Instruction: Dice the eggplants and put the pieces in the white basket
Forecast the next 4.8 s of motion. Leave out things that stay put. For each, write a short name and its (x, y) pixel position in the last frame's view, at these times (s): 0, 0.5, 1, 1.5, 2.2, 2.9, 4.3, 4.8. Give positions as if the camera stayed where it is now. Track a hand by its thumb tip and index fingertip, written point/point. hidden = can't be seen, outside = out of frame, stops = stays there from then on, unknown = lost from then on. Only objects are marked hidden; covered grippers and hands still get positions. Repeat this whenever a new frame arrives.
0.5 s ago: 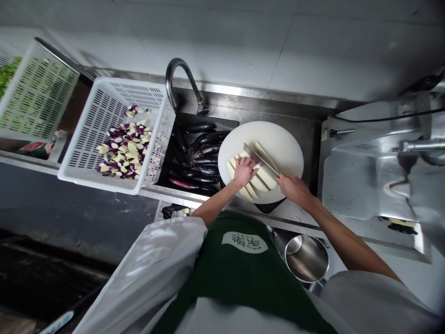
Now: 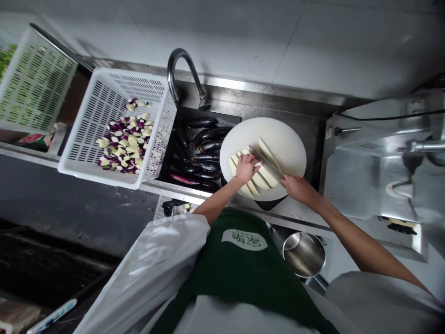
steel cleaver: (267, 165) (263, 161) (307, 173) (296, 174) (282, 166) (282, 169) (267, 157) (260, 157)
pale cut eggplant pieces: (255, 172) (255, 170) (261, 169) (272, 163) (258, 166) stops
left hand: (260, 166)/(258, 162) (259, 166)/(257, 163) (240, 186)/(262, 167) (265, 181)/(281, 156) (268, 172)/(269, 156) (268, 167)/(264, 151) (257, 166)/(252, 151) (254, 168)/(250, 154)
right hand: (279, 181)/(281, 183) (274, 177)/(275, 178) (306, 193)/(306, 197) (293, 198)/(292, 196) (282, 193)/(280, 189) (284, 190)/(283, 193) (268, 179)/(269, 179) (263, 181)/(263, 182)

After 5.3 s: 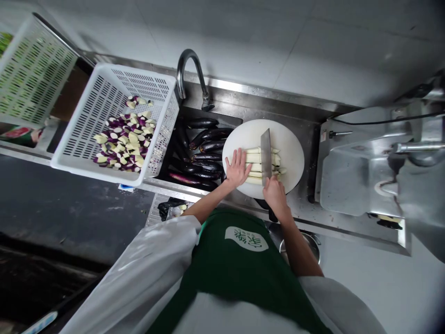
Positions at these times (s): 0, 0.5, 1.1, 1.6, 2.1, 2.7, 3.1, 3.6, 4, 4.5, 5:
steel cleaver: (266, 157) (257, 156) (251, 156) (248, 157) (251, 154) (240, 156) (263, 151) (302, 186) (291, 199) (266, 190) (259, 190)
left hand: (251, 165)/(246, 150) (251, 164)/(248, 151) (246, 165)/(243, 153) (242, 163)/(239, 152) (230, 161)/(227, 149) (238, 163)/(238, 152) (250, 178)/(243, 157) (247, 176)/(241, 154) (254, 176)/(254, 156) (270, 184)/(264, 164) (269, 179)/(265, 170)
right hand: (267, 180)/(267, 181) (258, 177)/(259, 178) (254, 178)/(254, 179) (250, 179)/(250, 180) (252, 175)/(252, 178) (243, 177)/(243, 179) (266, 174)/(267, 176) (299, 204)/(300, 214) (285, 210)/(288, 219) (259, 193)/(259, 200) (252, 190)/(251, 196)

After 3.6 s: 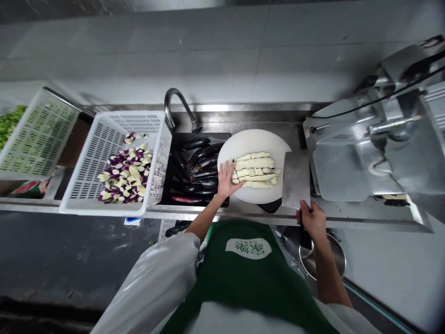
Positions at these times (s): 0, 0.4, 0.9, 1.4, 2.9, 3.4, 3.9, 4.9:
steel cleaver: (297, 183) (292, 197) (266, 194) (259, 195) (211, 166) (298, 205) (288, 200) (269, 188)
pale cut eggplant pieces: (255, 171) (258, 169) (259, 167) (258, 165) (256, 162) (256, 162) (264, 163) (264, 165)
left hand: (245, 184)/(235, 164) (251, 182)/(247, 164) (268, 186)/(258, 169) (266, 182)/(260, 174) (118, 170)/(122, 166) (238, 174)/(241, 151) (268, 200)/(265, 173) (272, 186)/(270, 168)
right hand: (298, 200)/(303, 210) (288, 210)/(294, 218) (260, 198)/(262, 205) (253, 196)/(253, 202) (212, 186)/(224, 190) (291, 220)/(298, 230) unknown

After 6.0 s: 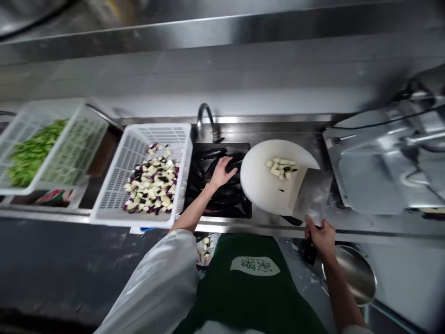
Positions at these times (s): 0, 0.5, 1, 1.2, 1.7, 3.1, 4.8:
steel cleaver: hidden (319, 202) (305, 182) (299, 178) (293, 176) (164, 178) (291, 187)
pale cut eggplant pieces: (282, 168) (297, 168) (297, 174) (295, 171) (293, 168) hidden hidden
left hand: (236, 169)/(233, 158) (288, 181)/(298, 166) (291, 196)/(297, 176) (293, 191)/(296, 174) (295, 184)/(291, 171) (138, 172)/(141, 161) unknown

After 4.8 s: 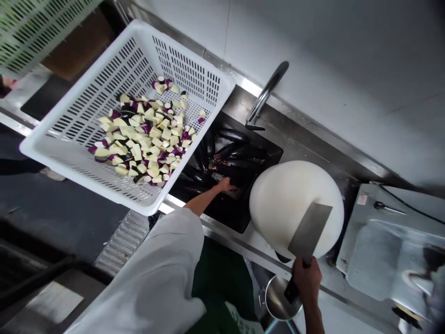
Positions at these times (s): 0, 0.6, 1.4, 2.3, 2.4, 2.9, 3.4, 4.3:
steel cleaver: (309, 233) (314, 234) (325, 234) (314, 216) (315, 217) (307, 208) (310, 212) (337, 236)
long dark purple eggplant: hidden (289, 193) (295, 217) (292, 216) (291, 216) (279, 208) (310, 211) hidden
right hand: (299, 257)/(303, 263) (307, 257)/(304, 256) (316, 273)/(314, 260) (315, 254)/(310, 241) (317, 250)/(312, 242) (308, 233)/(303, 231) (308, 235)/(304, 232) (333, 255)/(328, 251)

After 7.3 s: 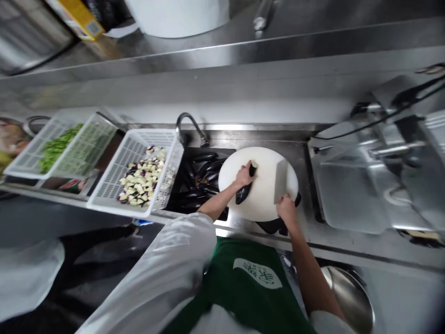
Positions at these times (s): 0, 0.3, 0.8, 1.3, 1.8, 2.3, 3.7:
steel cleaver: (281, 183) (282, 183) (281, 184) (281, 184) (274, 192) (265, 193) (258, 199)
long dark purple eggplant: (245, 183) (207, 188) (209, 185) (221, 188) (250, 186) stops
left hand: (254, 177)/(248, 160) (209, 190)/(203, 180) (216, 196)/(213, 191) (224, 192)/(229, 181) (253, 200)/(260, 198) (253, 190)/(255, 189) (242, 197)/(244, 194)
right hand: (280, 199)/(280, 199) (283, 199)/(285, 201) (280, 200)/(285, 203) (281, 199)/(283, 200) (281, 211)/(282, 213) (274, 217)/(276, 219) (285, 251)/(284, 255)

